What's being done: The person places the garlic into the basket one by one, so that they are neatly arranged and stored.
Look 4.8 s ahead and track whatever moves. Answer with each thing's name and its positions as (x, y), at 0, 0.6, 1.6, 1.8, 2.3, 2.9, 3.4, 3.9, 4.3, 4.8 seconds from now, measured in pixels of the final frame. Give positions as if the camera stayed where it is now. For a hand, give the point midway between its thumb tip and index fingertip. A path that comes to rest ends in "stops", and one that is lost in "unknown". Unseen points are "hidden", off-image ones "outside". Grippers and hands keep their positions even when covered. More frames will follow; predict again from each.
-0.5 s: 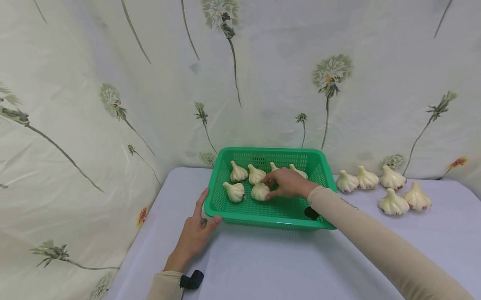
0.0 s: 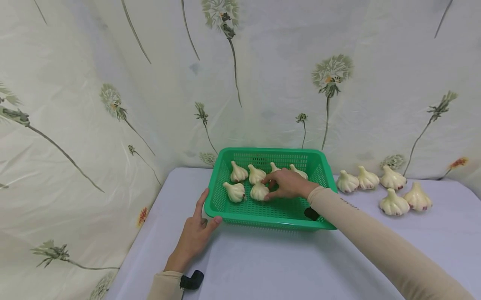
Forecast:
right hand: (272, 190) (272, 190) (280, 183) (291, 179) (347, 180) (396, 198) (401, 199) (400, 201) (400, 204) (402, 207)

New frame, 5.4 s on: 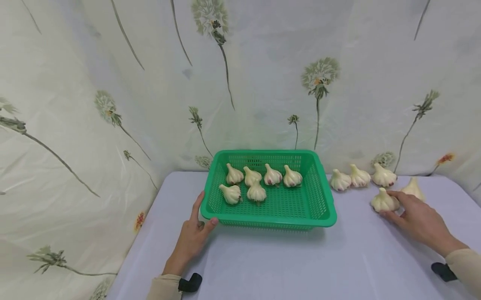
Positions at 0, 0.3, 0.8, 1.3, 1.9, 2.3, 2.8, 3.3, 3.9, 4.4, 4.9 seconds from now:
white garlic bulb: (384, 202) (386, 199) (374, 193) (358, 183) (331, 172) (312, 166) (290, 165) (276, 175) (276, 188) (276, 192) (276, 192)
right hand: (390, 201) (390, 198) (379, 192) (364, 183) (337, 171) (319, 164) (298, 163) (286, 173) (284, 185) (284, 190) (285, 190)

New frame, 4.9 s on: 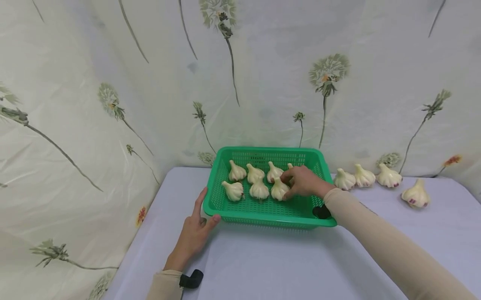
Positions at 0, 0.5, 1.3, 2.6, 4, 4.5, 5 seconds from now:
right hand: (288, 189) (288, 190) (286, 188) (368, 178) (431, 211) (425, 203) (423, 199)

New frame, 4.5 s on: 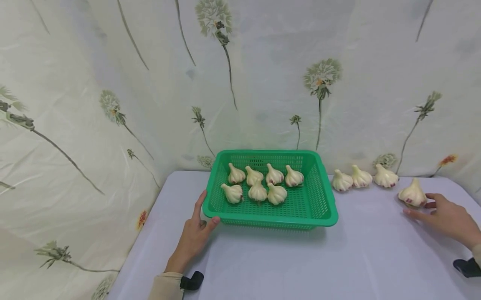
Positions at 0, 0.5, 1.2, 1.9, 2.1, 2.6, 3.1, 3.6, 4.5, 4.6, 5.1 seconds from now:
white garlic bulb: (413, 195) (413, 194) (406, 190) (376, 178) (361, 171) (329, 164) (307, 164) (295, 177) (296, 190) (295, 190) (293, 193)
right hand: (422, 202) (420, 198) (415, 192) (384, 177) (370, 172) (339, 164) (319, 165) (306, 176) (306, 186) (305, 187) (304, 190)

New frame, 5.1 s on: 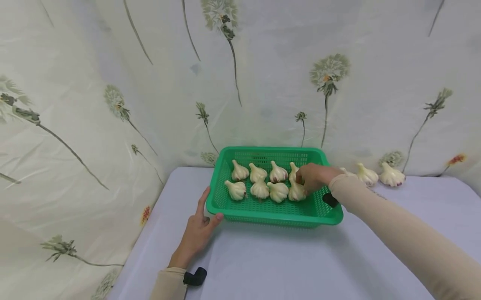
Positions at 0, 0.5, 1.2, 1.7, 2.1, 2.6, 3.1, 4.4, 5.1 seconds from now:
white garlic bulb: (347, 181) (347, 181) (347, 181) (347, 181) (347, 179) (347, 182) (347, 182) (346, 168) (326, 149)
right hand: (308, 188) (307, 186) (333, 160) (355, 173) (354, 179) (354, 182) (355, 181) (352, 166) (333, 153)

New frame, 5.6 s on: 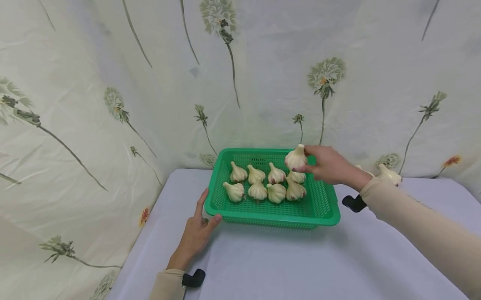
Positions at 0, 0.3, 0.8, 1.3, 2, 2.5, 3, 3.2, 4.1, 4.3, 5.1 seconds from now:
white garlic bulb: (296, 158) (279, 169) (255, 187) (247, 199) (243, 205) stops
right hand: (305, 166) (291, 175) (268, 188) (257, 198) (257, 207) (253, 205) (255, 199) (260, 193) (349, 161) (365, 168) (364, 181)

